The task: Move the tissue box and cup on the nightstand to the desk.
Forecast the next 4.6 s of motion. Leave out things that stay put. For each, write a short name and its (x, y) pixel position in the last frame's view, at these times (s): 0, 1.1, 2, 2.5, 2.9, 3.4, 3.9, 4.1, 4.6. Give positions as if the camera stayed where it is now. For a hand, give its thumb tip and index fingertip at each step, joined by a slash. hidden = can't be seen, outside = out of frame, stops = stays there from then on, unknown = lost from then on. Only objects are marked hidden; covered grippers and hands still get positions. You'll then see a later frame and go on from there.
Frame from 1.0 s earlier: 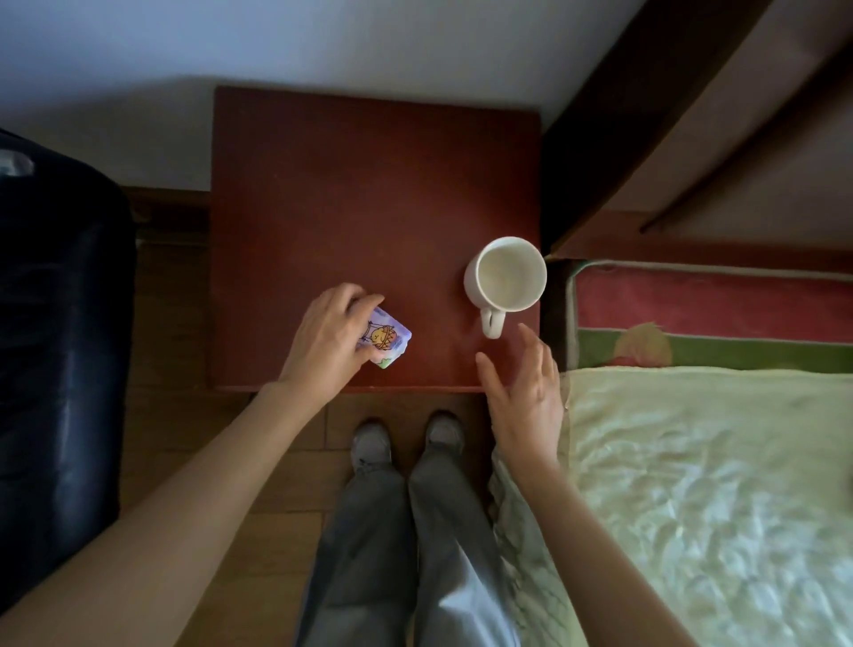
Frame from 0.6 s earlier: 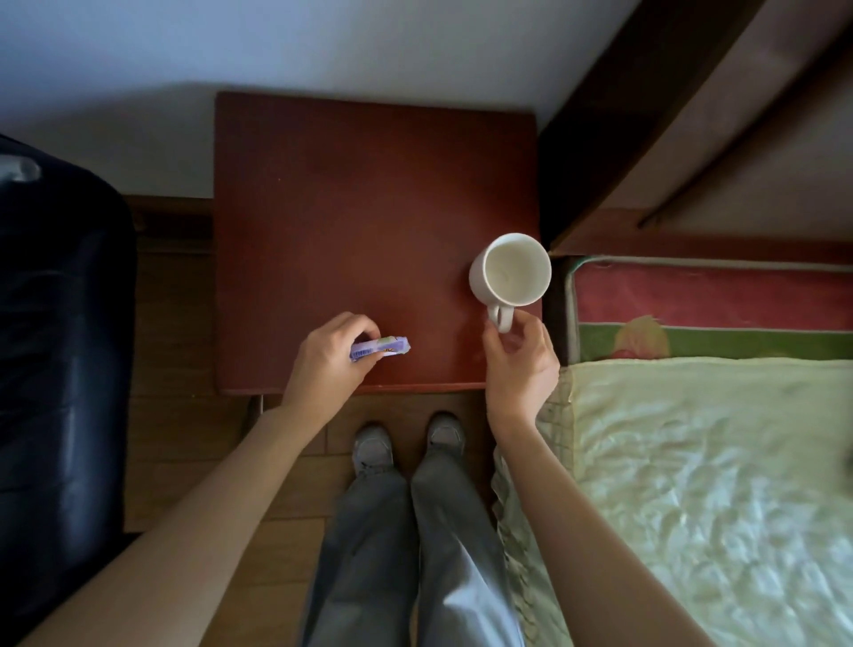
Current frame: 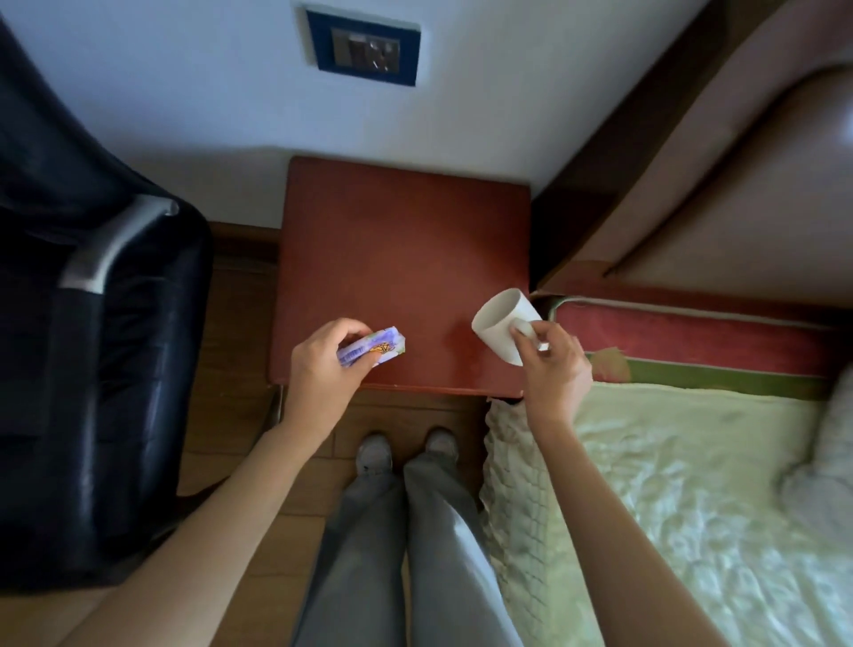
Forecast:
small purple tissue pack: (372, 348) outside hidden hidden hidden hidden hidden hidden hidden
white ceramic mug: (508, 326) outside hidden hidden hidden hidden hidden hidden hidden
right hand: (520, 329)/(526, 335) outside unknown

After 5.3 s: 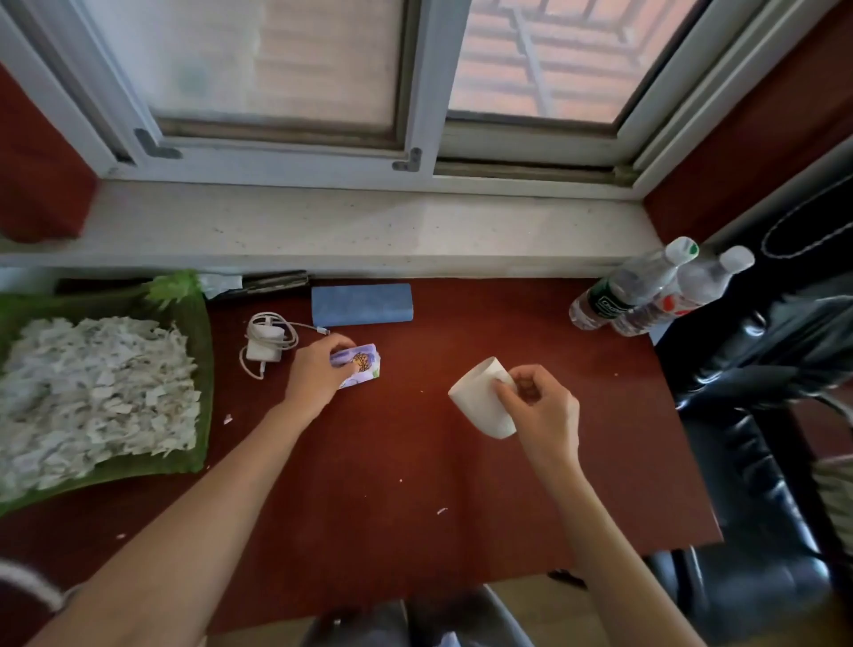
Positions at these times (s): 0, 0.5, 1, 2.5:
white ceramic mug: (484, 398) (492, 373) (537, 366) (564, 322)
left hand: (353, 367)/(356, 356) (373, 384)/(371, 350) (444, 432)/(437, 381) (443, 431)/(437, 381)
right hand: (499, 382)/(503, 383) (506, 359)/(512, 362) (554, 356)/(560, 360) (562, 346)/(573, 356)

